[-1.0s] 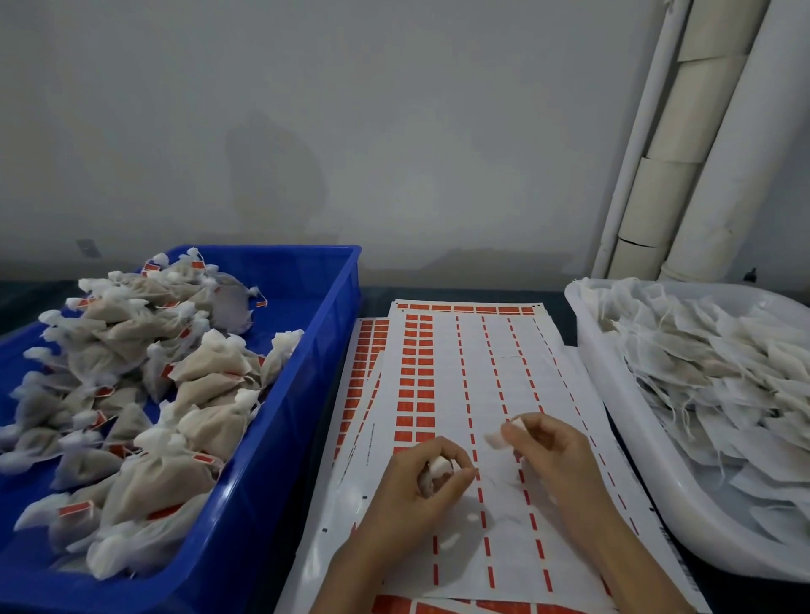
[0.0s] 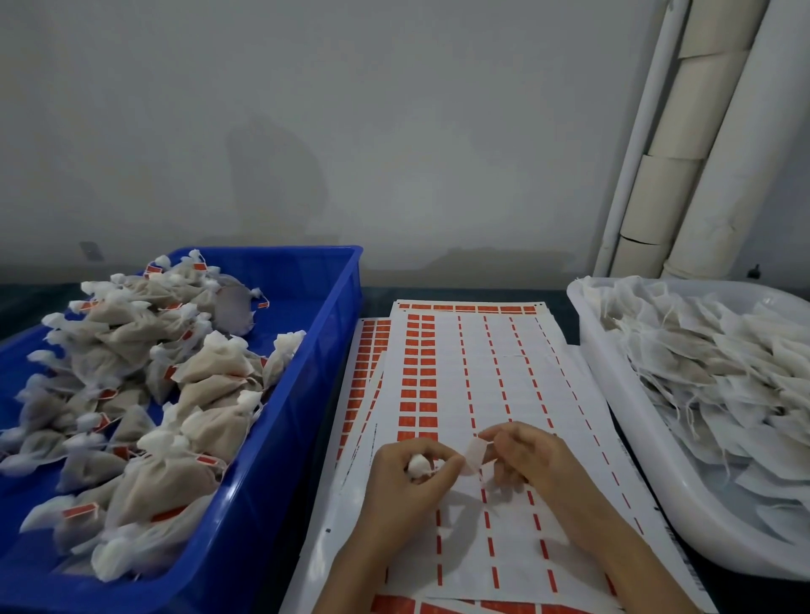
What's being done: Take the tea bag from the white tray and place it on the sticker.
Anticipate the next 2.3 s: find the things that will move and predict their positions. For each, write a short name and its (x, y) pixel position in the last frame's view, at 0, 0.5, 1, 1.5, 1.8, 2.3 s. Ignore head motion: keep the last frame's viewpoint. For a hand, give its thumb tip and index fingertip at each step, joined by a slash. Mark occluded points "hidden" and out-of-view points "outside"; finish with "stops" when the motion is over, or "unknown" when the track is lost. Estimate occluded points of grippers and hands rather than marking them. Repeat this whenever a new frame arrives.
red sticker label with white back: (476, 452) (467, 449) (475, 455) (467, 463) (462, 461) (467, 444)
left hand: (462, 454)/(463, 459) (460, 448)/(456, 455) (462, 449)/(463, 456) (450, 442)/(455, 458) (458, 440)/(461, 450) (467, 456)/(459, 442)
right hand: (486, 444)/(476, 433) (479, 460)/(475, 460) (471, 456)/(470, 443) (474, 473)/(464, 452) (469, 476)/(458, 451) (469, 439)/(467, 440)

